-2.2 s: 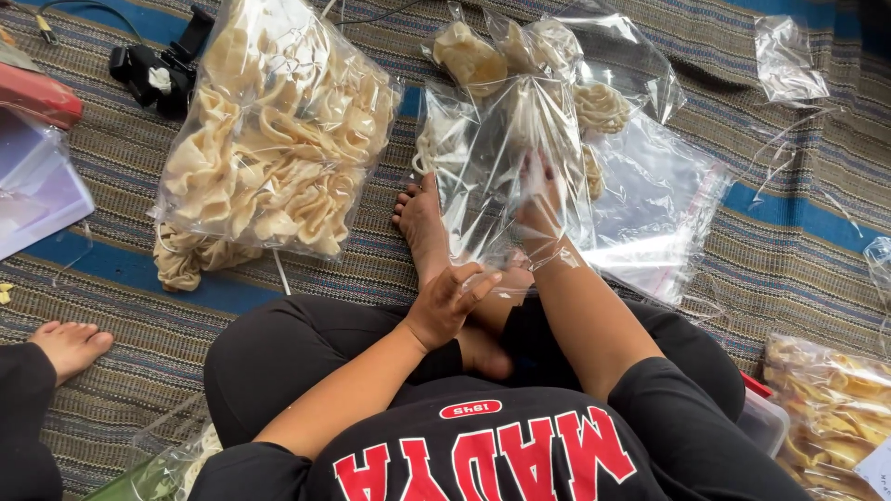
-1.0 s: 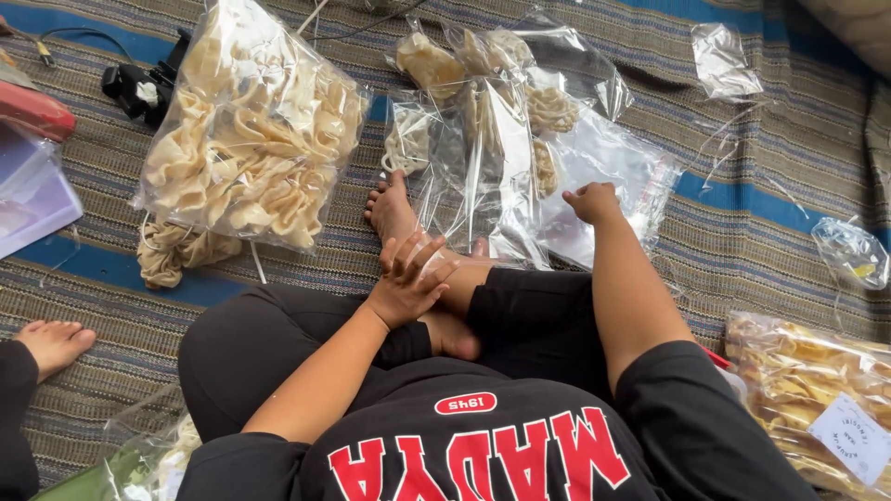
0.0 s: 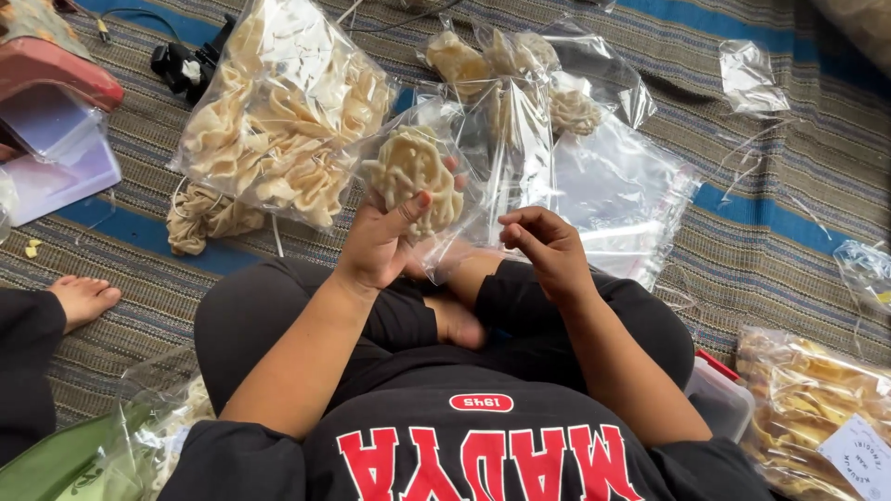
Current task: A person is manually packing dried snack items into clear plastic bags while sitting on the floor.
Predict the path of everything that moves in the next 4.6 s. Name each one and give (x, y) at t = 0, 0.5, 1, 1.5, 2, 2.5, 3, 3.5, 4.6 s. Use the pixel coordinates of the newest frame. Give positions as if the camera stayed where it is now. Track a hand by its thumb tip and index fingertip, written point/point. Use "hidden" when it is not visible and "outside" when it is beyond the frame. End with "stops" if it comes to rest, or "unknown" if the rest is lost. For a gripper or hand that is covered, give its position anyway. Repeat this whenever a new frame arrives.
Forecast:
large clear plastic bag: (498, 160) (498, 160) (498, 160) (498, 160) (498, 160) (498, 160) (498, 160) (498, 160) (476, 147)
small packet of curly crackers: (415, 178) (452, 208) (460, 266) (456, 263) (462, 292) (451, 274) (437, 212) (466, 193) (525, 236)
left hand: (428, 188)/(419, 154) (464, 229)/(456, 183) (470, 270)/(475, 231) (467, 261)/(469, 224) (480, 306)/(481, 273) (459, 262)/(462, 238) (418, 193)/(428, 189) (417, 199)/(420, 196) (476, 228)/(514, 198)
right hand: (513, 225)/(509, 217) (529, 216)/(520, 199) (526, 215)/(529, 210) (515, 218)/(513, 193) (487, 241)/(495, 238) (506, 213)/(505, 219) (474, 256)/(477, 222) (503, 221)/(520, 196) (543, 262)/(564, 240)

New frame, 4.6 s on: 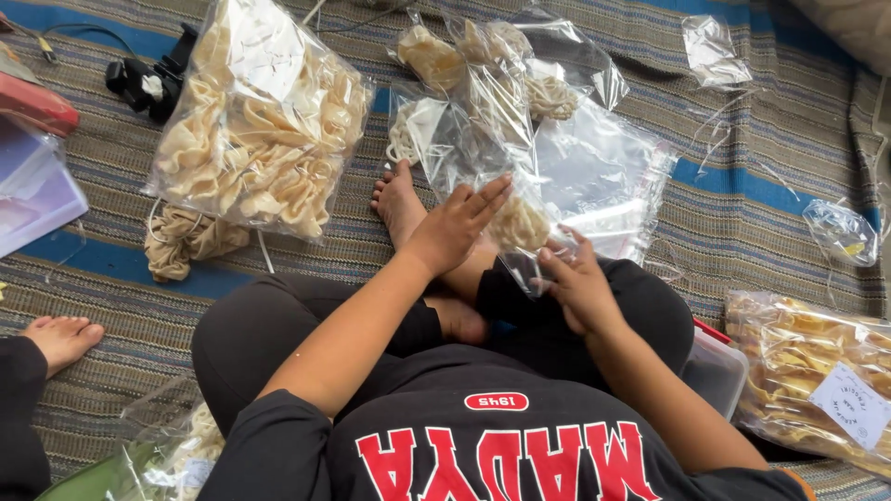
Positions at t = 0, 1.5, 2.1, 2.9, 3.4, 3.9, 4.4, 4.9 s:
large clear plastic bag: (480, 146) (461, 147) (447, 140) (323, 192) (412, 100) (339, 142) (478, 347) (525, 277)
small packet of curly crackers: (518, 225) (428, 142) (404, 132) (375, 201) (490, 148) (465, 199) stops
small packet of curly crackers: (494, 100) (486, 118) (441, 78) (322, 142) (399, 150) (465, 157) stops
left hand: (471, 223)/(507, 190) (457, 244)/(467, 223) (348, 189)/(358, 179) (256, 202)/(268, 184) (283, 149)/(344, 14) (271, 81)/(278, 28) (465, 320)/(510, 271) (351, 298)/(342, 194)
right hand: (541, 250)/(558, 227) (465, 202)/(466, 186) (443, 165)/(470, 135) (467, 221)/(442, 215) (557, 160)/(536, 134) (536, 171)/(551, 170) (623, 290)/(601, 247) (702, 258)/(695, 221)

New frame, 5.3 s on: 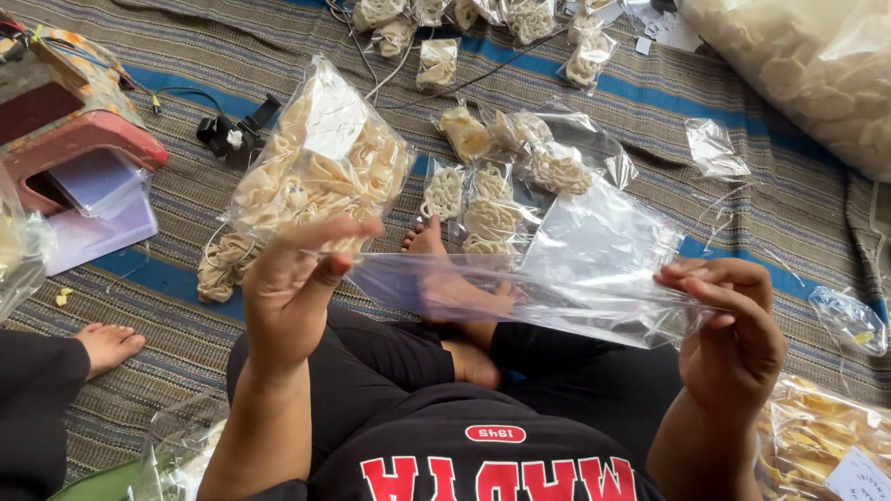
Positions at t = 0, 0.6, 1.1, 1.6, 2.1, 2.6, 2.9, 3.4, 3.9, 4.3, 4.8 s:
large clear plastic bag: (515, 295) (434, 348) (427, 373) (391, 365) (375, 343) (544, 227) (696, 164) (653, 219) (638, 214) (640, 200) (640, 200)
left hand: (346, 265)/(337, 233) (558, 385)/(599, 373) (436, 393)/(428, 326) (343, 335)/(352, 337) (283, 300)/(274, 292) (324, 330)/(253, 299) (389, 223)/(379, 203) (475, 296)/(474, 287) (475, 289)/(470, 286) (473, 287)/(470, 274) (468, 288)/(473, 269)
right hand: (719, 312)/(692, 288) (587, 414)/(627, 389) (541, 364)/(537, 360) (531, 375)/(532, 359) (553, 334)/(550, 301) (586, 211)/(598, 179) (681, 235)/(711, 236) (667, 250)/(683, 255) (626, 241)/(650, 229) (493, 256)/(505, 207) (541, 194)/(550, 189)

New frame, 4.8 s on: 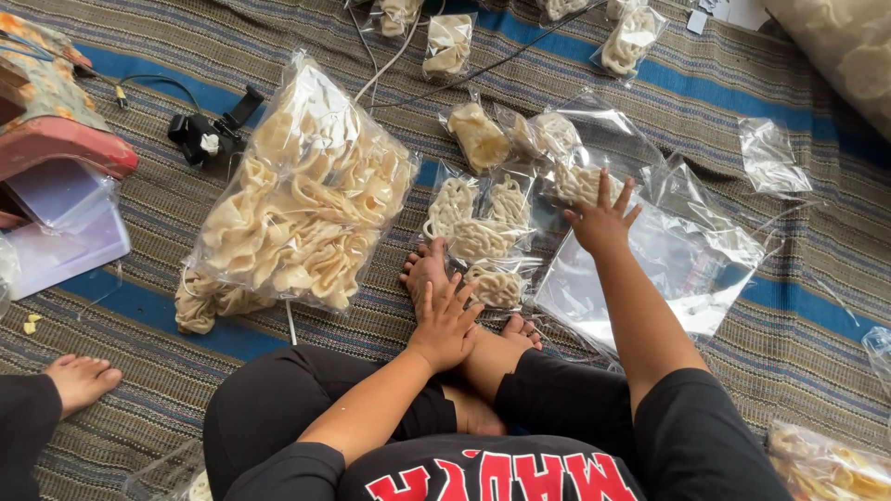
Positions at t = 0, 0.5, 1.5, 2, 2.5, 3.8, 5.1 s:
small packet of curly crackers: (585, 184) (549, 221) (503, 276) stops
small packet of pale crackers: (554, 136) (554, 136) (558, 145) (560, 149) (570, 156) stops
large clear plastic bag: hidden hidden hidden hidden (499, 47) (466, 120) (487, 293)
left hand: (475, 328)/(481, 306) (473, 332)/(477, 306) (470, 329)/(469, 325) (474, 332)/(469, 326) (474, 332)/(471, 324) (477, 329)/(475, 319) (315, 322)/(383, 329)
right hand: (563, 213)/(574, 205) (572, 200)/(578, 202) (483, 67)/(486, 1) (486, 158)/(521, 137) (506, 137)/(522, 123) (478, 235)/(480, 229) (668, 297)/(660, 290)

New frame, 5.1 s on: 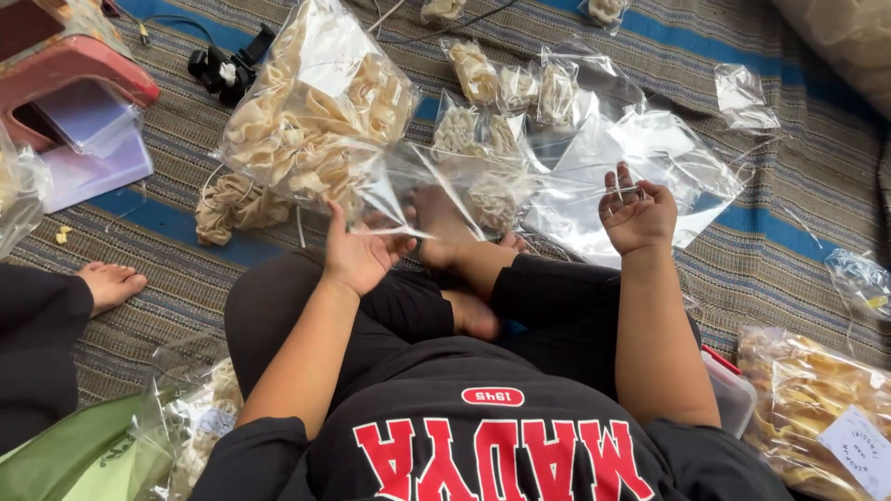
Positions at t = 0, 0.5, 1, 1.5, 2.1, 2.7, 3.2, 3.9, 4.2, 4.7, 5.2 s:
large clear plastic bag: (480, 188) (510, 179) (522, 174) (484, 169) (428, 94) (422, 144) (402, 181) (405, 149) (438, 143) (471, 167) (482, 150)
left hand: (328, 201)/(388, 212) (387, 234)/(368, 162) (371, 184)/(390, 170) (439, 184)/(451, 195) (319, 119)/(342, 132) (322, 196)/(341, 195) (334, 194)/(343, 193) (290, 135)/(298, 84) (339, 191)/(313, 190) (404, 244)/(390, 224) (460, 240)/(463, 232)
right hand: (641, 184)/(634, 180) (665, 164)/(667, 169) (726, 167)/(721, 164) (610, 181)/(612, 174) (559, 192)/(560, 179) (509, 200)/(506, 191) (481, 220)/(498, 190) (450, 202)/(453, 209) (528, 148)/(548, 137) (546, 184)/(554, 187) (555, 165)/(545, 170)

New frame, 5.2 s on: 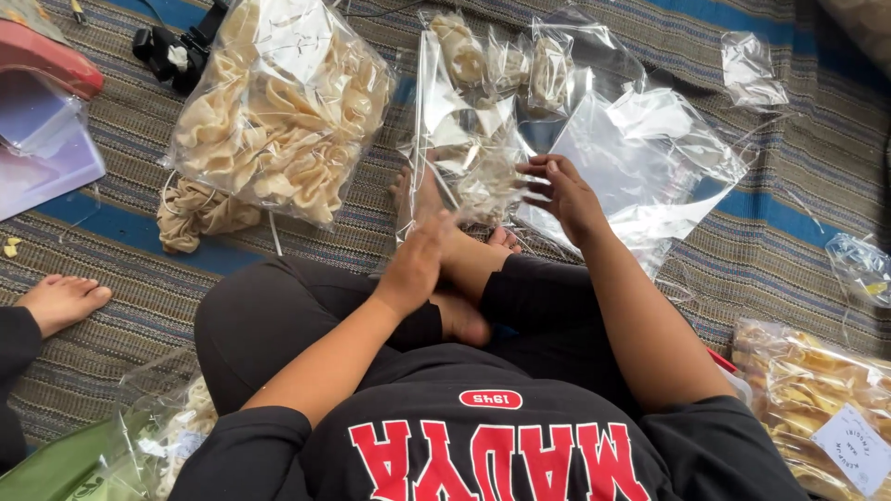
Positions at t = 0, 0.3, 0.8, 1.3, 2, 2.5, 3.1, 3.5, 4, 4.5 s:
small packet of curly crackers: (487, 188) (486, 187) (540, 172) (660, 119) (596, 165) (557, 180) (469, 295) (474, 276) (481, 248) (485, 270)
large clear plastic bag: (466, 146) (449, 147) (450, 170) (460, 174) (462, 169) (464, 172) (473, 147) (473, 145) (475, 153) (474, 154)
left hand: (445, 248)/(447, 239) (395, 236)/(395, 197) (452, 268)/(480, 260) (430, 289)/(436, 257) (429, 257)/(431, 254) (439, 265)/(433, 256) (446, 225)/(452, 227) (448, 212)/(450, 209) (450, 209)/(467, 201) (422, 134)/(434, 105)
right hand: (547, 163)/(536, 167) (503, 213)/(496, 185) (521, 204)/(533, 181) (672, 158)/(684, 136) (613, 186)/(607, 186) (577, 196)/(579, 189) (493, 289)/(477, 266) (479, 287)/(476, 265) (488, 271)/(478, 250) (507, 281)/(493, 262)

